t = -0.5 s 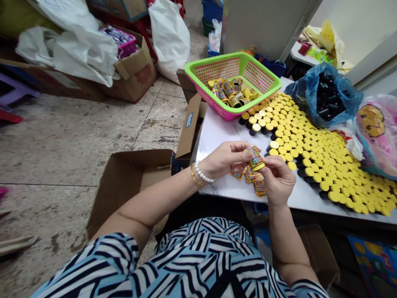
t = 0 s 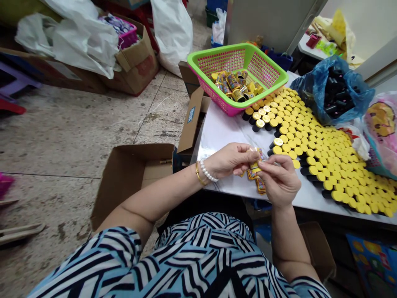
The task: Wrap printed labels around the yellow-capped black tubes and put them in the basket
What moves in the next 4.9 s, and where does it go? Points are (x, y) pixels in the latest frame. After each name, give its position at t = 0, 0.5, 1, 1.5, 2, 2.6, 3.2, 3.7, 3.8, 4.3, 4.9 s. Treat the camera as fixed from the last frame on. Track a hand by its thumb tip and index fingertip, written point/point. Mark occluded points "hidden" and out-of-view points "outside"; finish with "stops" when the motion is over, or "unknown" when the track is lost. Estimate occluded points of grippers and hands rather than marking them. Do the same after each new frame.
yellow-capped black tube with label: (255, 161) (255, 164) (253, 165) (239, 86) (237, 141) stops
yellow-capped black tube: (295, 164) (295, 164) (295, 164) (295, 164) (295, 164) (295, 164) (295, 164) (295, 164) (295, 164) (295, 165) (276, 177)
yellow printed label sleeve: (241, 166) (241, 166) (241, 166) (241, 166) (244, 167) (249, 168) (256, 179) (252, 177) (253, 176) (256, 175) (257, 172)
left hand: (264, 154)/(255, 161) (263, 160)/(256, 163) (261, 158)/(253, 166) (249, 101)/(243, 91) (243, 165)/(245, 162) (246, 162)/(247, 162) (249, 184)/(250, 182) (251, 180)/(248, 174) (250, 177)/(246, 174) (250, 175)/(244, 175) (254, 170)/(245, 172)
right hand: (258, 170)/(263, 165) (260, 171)/(263, 167) (253, 173)/(255, 168) (291, 167)/(297, 159) (293, 178)/(295, 173) (266, 179)/(266, 172) (262, 179)/(256, 187) (249, 182)/(248, 183) (247, 180)/(247, 183) (290, 166)/(299, 161) (280, 183)/(279, 170)

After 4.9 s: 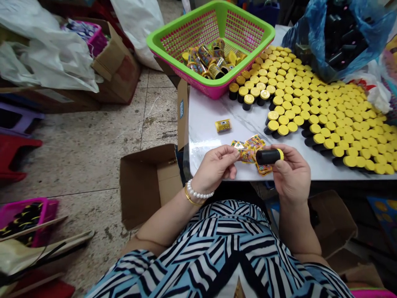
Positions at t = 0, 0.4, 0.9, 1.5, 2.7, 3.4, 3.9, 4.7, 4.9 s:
yellow-capped black tube: (270, 156) (262, 157) (264, 157) (269, 157) (259, 157) (249, 152) (246, 157) (208, 49) (219, 46)
yellow printed label sleeve: (247, 155) (246, 157) (250, 152) (256, 153) (251, 155) (247, 151) (246, 156) (209, 49) (219, 48)
left hand: (244, 153)/(237, 157) (240, 153)/(236, 157) (249, 150)/(246, 155) (253, 147)/(250, 150) (253, 163)/(254, 149) (252, 152)/(254, 146) (250, 145)/(250, 153) (230, 49)/(218, 58) (226, 75)/(212, 31)
right hand: (275, 161)/(273, 147) (265, 160)/(268, 151) (263, 164)/(272, 151) (266, 166)/(280, 153) (260, 166)/(270, 154) (254, 165)/(256, 155) (252, 161)/(252, 153) (270, 152)/(277, 135) (287, 149)/(288, 140)

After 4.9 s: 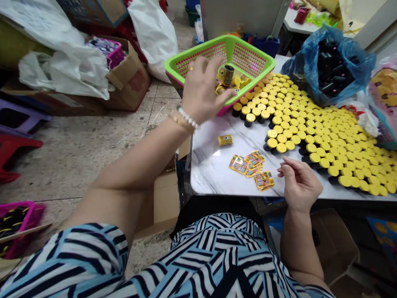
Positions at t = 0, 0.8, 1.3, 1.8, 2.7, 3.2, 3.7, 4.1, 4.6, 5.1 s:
yellow printed label sleeve: (238, 164) (238, 164) (240, 163) (249, 167) (253, 170) (255, 171) (254, 172) (254, 173) (247, 168) (244, 173)
left hand: (232, 98)/(223, 63) (249, 136)/(248, 127) (243, 158)/(243, 157) (243, 164)/(245, 153) (253, 171)/(249, 172) (250, 169)/(249, 171) (248, 170)/(245, 169) (247, 167)/(245, 169) (248, 171)/(244, 168) (243, 164)/(239, 166)
right hand: (285, 167)/(286, 158) (277, 152)/(282, 144) (285, 159)/(287, 150) (256, 165)/(251, 165) (257, 170)/(255, 166) (263, 169)/(261, 182) (257, 170)/(257, 176) (257, 174)/(253, 175) (247, 172)/(245, 175) (274, 152)/(280, 145)

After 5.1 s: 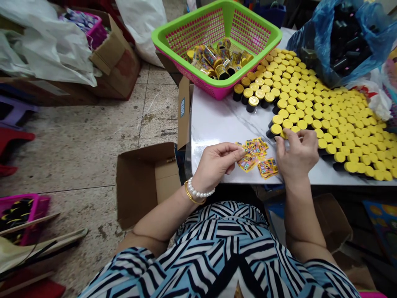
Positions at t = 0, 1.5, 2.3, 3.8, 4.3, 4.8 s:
yellow-capped black tube: (285, 135) (260, 155) (267, 157) (259, 155) (255, 158) (252, 157)
yellow printed label sleeve: (247, 161) (246, 152) (252, 154) (255, 153) (254, 156) (252, 155)
left hand: (247, 151)/(243, 153) (247, 148)/(242, 152) (253, 166)/(250, 138) (263, 165)/(261, 150) (262, 153)/(255, 158) (260, 146)/(252, 165)
right hand: (279, 138)/(286, 130) (262, 160)/(268, 148) (265, 163)/(276, 152) (256, 168)/(261, 155) (257, 165)/(261, 160) (256, 165)/(257, 163)

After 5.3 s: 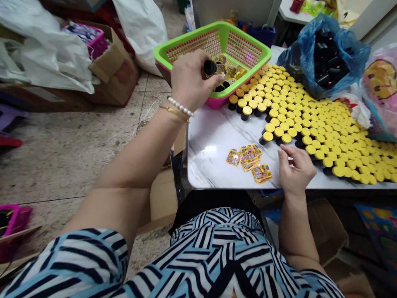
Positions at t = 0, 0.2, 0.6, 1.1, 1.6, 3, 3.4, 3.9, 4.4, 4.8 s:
yellow-capped black tube: (267, 137) (267, 137) (267, 137) (267, 137) (267, 137) (267, 137) (267, 137) (267, 137) (260, 141) (250, 148)
yellow printed label sleeve: (234, 157) (234, 157) (234, 157) (235, 161) (247, 168) (243, 167) (241, 171) (232, 182) (228, 145) (231, 146)
left hand: (227, 82)/(208, 70) (236, 99)/(230, 80) (245, 135)/(245, 132) (236, 154)/(235, 155) (243, 164)/(242, 165) (237, 170)/(234, 166) (237, 173)/(234, 170) (231, 183)/(229, 176) (228, 145)/(230, 148) (232, 145)/(232, 148)
right hand: (280, 153)/(282, 146) (273, 148)/(275, 138) (266, 144)/(265, 133) (273, 151)/(272, 142) (250, 175)/(249, 170) (246, 170)/(244, 176) (246, 174)/(247, 187) (243, 181)/(241, 183) (260, 148)/(262, 133) (248, 154)/(250, 141)

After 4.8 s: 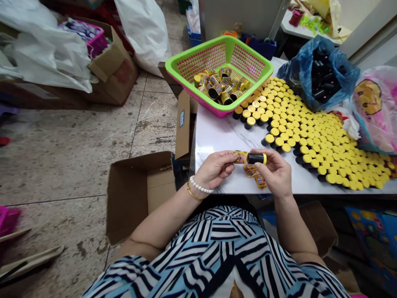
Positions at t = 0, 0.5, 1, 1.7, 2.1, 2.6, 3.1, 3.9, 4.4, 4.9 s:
yellow-capped black tube: (257, 159) (257, 167) (256, 169) (265, 176) (261, 171) (259, 173) (263, 171) (259, 169) (261, 174) (249, 171)
yellow printed label sleeve: (241, 157) (245, 162) (243, 164) (248, 168) (248, 168) (248, 171) (248, 169) (248, 168) (248, 172) (243, 170)
left hand: (242, 156)/(239, 157) (244, 159)/(240, 161) (244, 161)/(241, 164) (244, 163)/(241, 166) (248, 164)/(244, 168) (247, 165)/(243, 171) (248, 167)/(246, 174) (246, 163)/(247, 169) (252, 185)/(257, 166) (253, 177)/(251, 161)
right hand: (255, 164)/(256, 152) (254, 174)/(258, 163) (254, 175)/(257, 163) (262, 181)/(264, 171) (258, 177)/(262, 169) (257, 178)/(259, 170) (261, 176)/(266, 165) (256, 173)/(260, 165) (258, 181)/(263, 167) (253, 179)/(257, 162)

